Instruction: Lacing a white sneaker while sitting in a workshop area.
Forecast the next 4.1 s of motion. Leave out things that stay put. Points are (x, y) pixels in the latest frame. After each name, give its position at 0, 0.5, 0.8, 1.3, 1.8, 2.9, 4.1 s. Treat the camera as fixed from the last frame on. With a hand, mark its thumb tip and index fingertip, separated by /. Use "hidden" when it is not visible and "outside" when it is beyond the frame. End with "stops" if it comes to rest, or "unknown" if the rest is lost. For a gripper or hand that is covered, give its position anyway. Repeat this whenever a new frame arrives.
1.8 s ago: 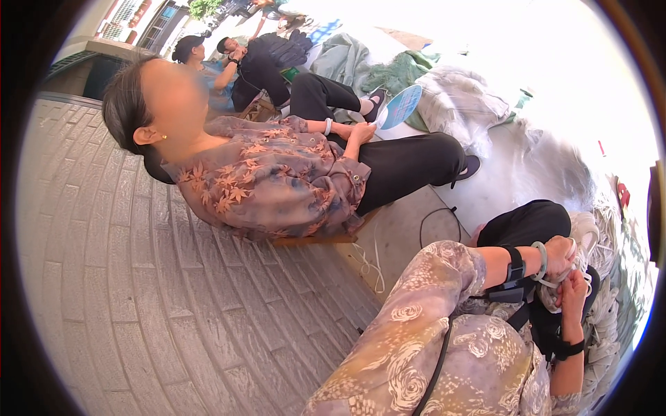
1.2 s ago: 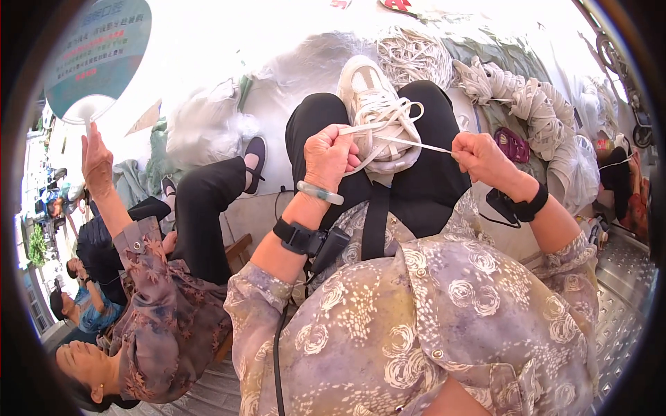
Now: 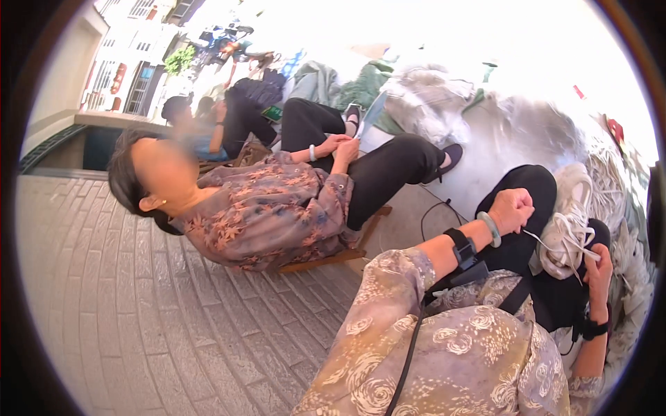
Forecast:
right hand: (590, 254)/(592, 251) (601, 249)/(601, 242) (603, 250)/(603, 243) (609, 248)/(606, 244) stops

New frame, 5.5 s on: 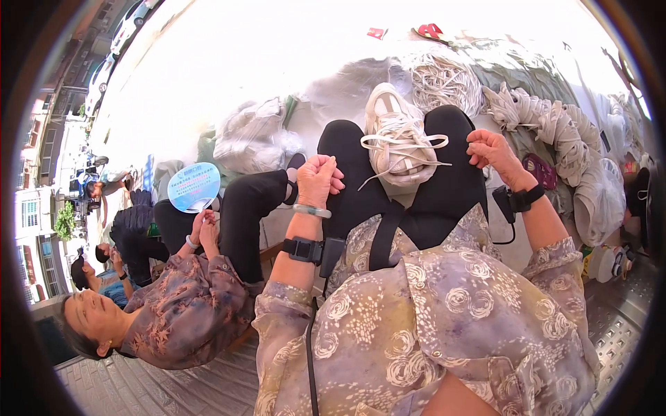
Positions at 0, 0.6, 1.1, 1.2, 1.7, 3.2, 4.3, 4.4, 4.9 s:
white sneaker with white laces: (398, 138) (397, 137) (397, 137) (406, 133) (402, 134) (404, 129) (486, 170) (483, 170) (477, 166)
left hand: (333, 158)/(335, 164) (385, 178)/(372, 164) (379, 166)/(375, 159) (364, 154)/(364, 153) (355, 152)/(358, 156) (364, 160)/(366, 161) (347, 170)/(347, 170) (346, 170)/(346, 170) (338, 171)/(339, 171)
right hand: (470, 145)/(466, 143) (453, 148)/(450, 141) (437, 155)/(441, 150) (452, 135)/(451, 137) (445, 151)/(447, 146) (432, 139)/(427, 113) (498, 192)/(507, 181) (492, 194)/(500, 181) (488, 183)/(492, 176)

